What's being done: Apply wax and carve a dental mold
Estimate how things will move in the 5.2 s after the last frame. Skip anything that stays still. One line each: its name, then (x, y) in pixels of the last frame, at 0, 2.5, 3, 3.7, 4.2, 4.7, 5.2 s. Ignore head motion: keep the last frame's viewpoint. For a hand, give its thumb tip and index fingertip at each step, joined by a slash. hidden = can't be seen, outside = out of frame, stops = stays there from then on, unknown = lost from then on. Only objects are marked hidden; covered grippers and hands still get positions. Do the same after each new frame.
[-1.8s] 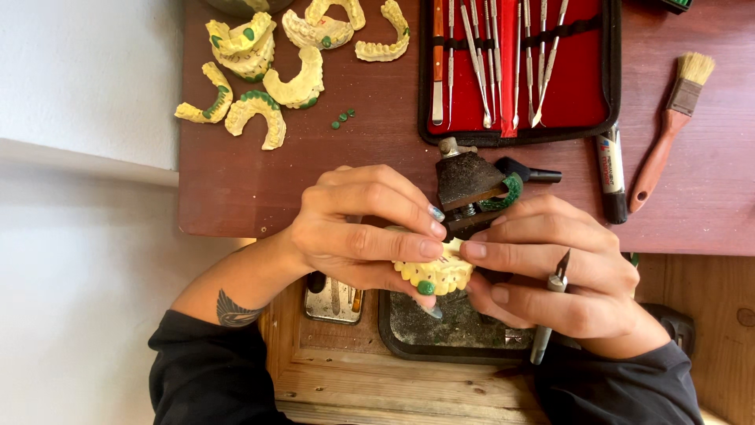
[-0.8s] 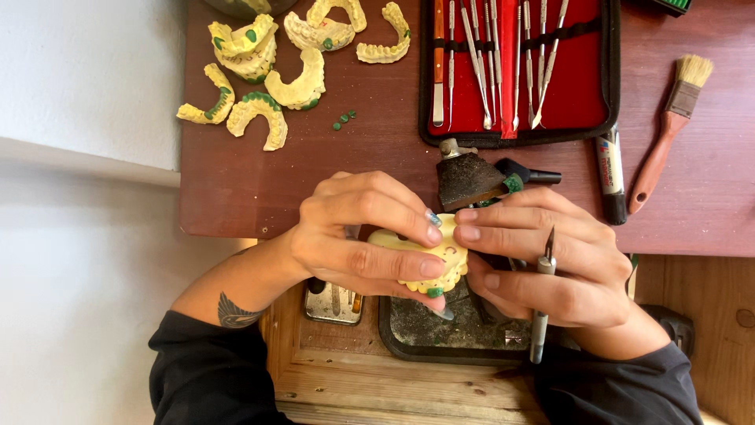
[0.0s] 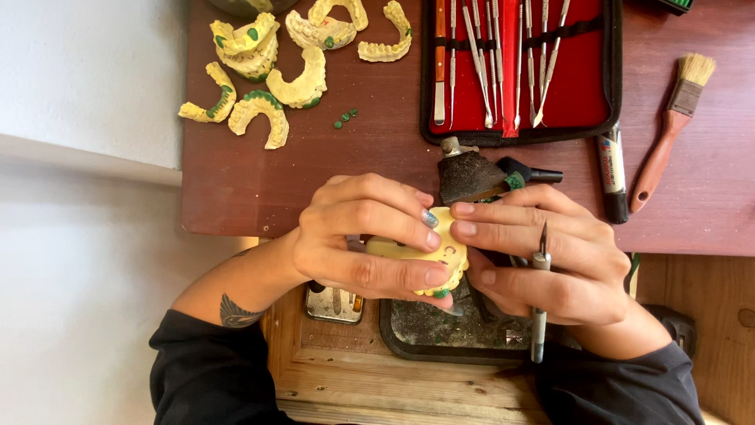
yellow dental mold with a green wax tooth: (429, 255) (397, 274) (402, 284) (409, 261) (426, 260) (432, 246) (432, 255)
silver craft knife: (540, 294) (512, 42) stops
blue-handled soldering iron: hidden hidden hidden outside (716, 164) (704, 166) (703, 165)
left hand: (450, 301)/(440, 272) (393, 307)/(449, 258) (411, 330)/(460, 279) (442, 330)/(450, 262) (432, 310)/(458, 265) (437, 281)/(462, 251) (438, 286)/(462, 261)

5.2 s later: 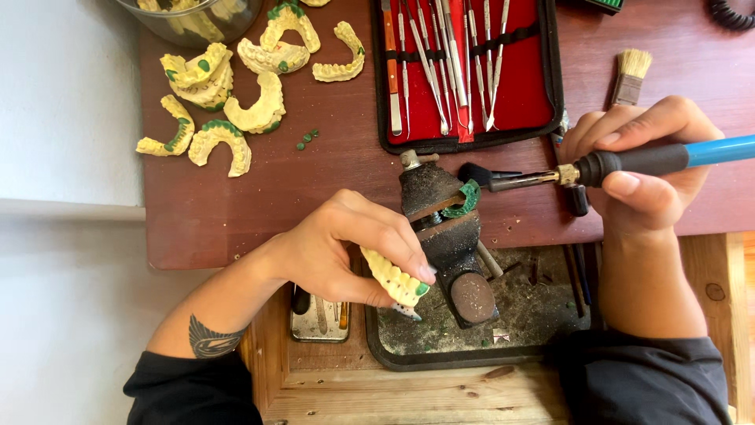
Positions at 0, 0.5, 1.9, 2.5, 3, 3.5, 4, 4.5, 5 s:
blue-handled soldering iron: (643, 162) (645, 163) (613, 218) (587, 237) (583, 238) (579, 238) (585, 230) (583, 233) (581, 238)
left hand: (404, 308)/(425, 280) (404, 300)/(428, 272) (400, 299)/(417, 269) (403, 301)/(416, 274) (404, 302)/(415, 273) (402, 300)/(414, 273) (405, 298)/(414, 270) (404, 297)/(418, 259) (406, 299)/(419, 259)
right hand: (614, 179)/(615, 147) (615, 178)/(616, 149) (592, 259)/(576, 205) (564, 268)/(560, 227) (559, 269)/(554, 231) (551, 268)/(550, 232) (561, 262)/(555, 222) (557, 265)/(552, 225) (550, 268)/(555, 228)

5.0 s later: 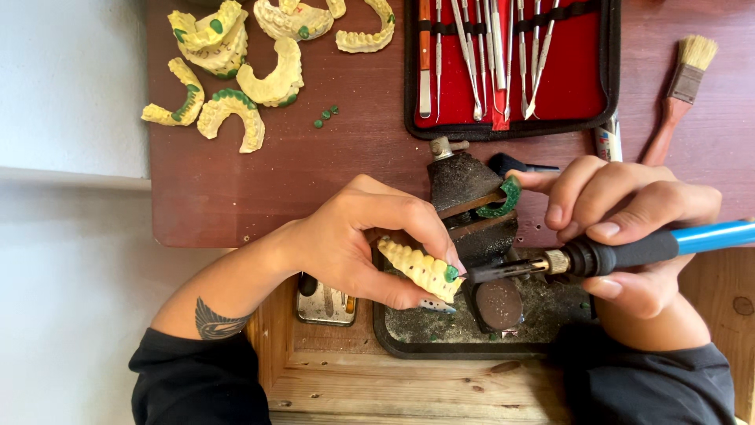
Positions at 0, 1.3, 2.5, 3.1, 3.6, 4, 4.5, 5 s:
blue-handled soldering iron: (636, 251) (640, 252) (636, 255) (634, 255) (687, 222) (707, 183) stops
right hand: (593, 281)/(607, 238) (600, 282)/(612, 239) (594, 282)/(609, 244) (594, 282)/(607, 246) (655, 250)/(664, 207) (660, 203)/(675, 165) (659, 198)/(677, 163) (658, 195)/(674, 162)

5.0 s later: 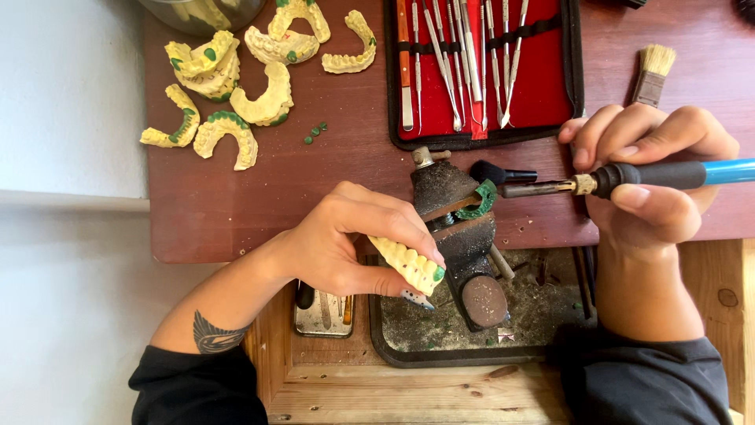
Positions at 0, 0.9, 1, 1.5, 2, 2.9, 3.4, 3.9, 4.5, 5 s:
blue-handled soldering iron: (663, 176) (674, 179) (655, 212) (607, 246) (604, 245) (606, 242) (606, 242) (603, 238) stops
right hand: (622, 191)/(634, 160) (636, 202)/(640, 167) (627, 236)/(627, 198) (570, 275)/(575, 236) (570, 273)/(575, 236) (572, 272)/(577, 233) (569, 273)/(574, 234) (573, 268)/(572, 228) stops

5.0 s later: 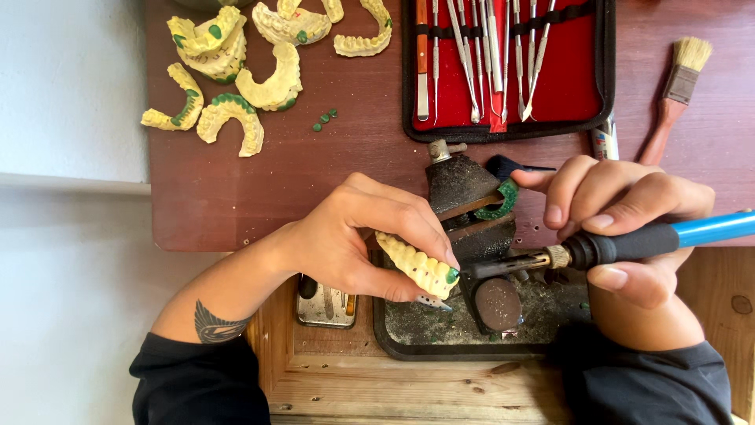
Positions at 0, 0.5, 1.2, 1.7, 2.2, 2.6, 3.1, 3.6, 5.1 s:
blue-handled soldering iron: (637, 243) (634, 243) (634, 246) (637, 246) (637, 245) (634, 247) (665, 236) (708, 187) (679, 240)
right hand: (600, 274)/(601, 231) (596, 271)/(599, 230) (598, 275)/(601, 233) (597, 275)/(602, 234) (598, 273)/(601, 232) (595, 276)/(599, 235) (630, 263)/(637, 217) (659, 205)/(682, 164) (633, 265)/(647, 220)

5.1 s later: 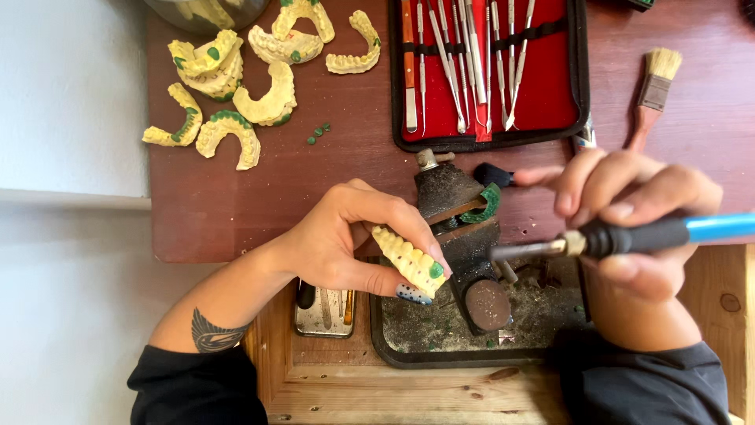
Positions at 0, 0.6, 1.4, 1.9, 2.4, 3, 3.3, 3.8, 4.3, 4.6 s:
blue-handled soldering iron: (649, 236) (616, 256) stops
right hand: (610, 261)/(619, 218) (573, 280)/(585, 246) (575, 284)/(591, 240) (577, 283)/(594, 242) (576, 282)/(595, 241) (575, 282)/(592, 242) (575, 285)/(592, 244) (579, 281)/(594, 244) (576, 289)/(597, 244) (576, 289)/(594, 246)

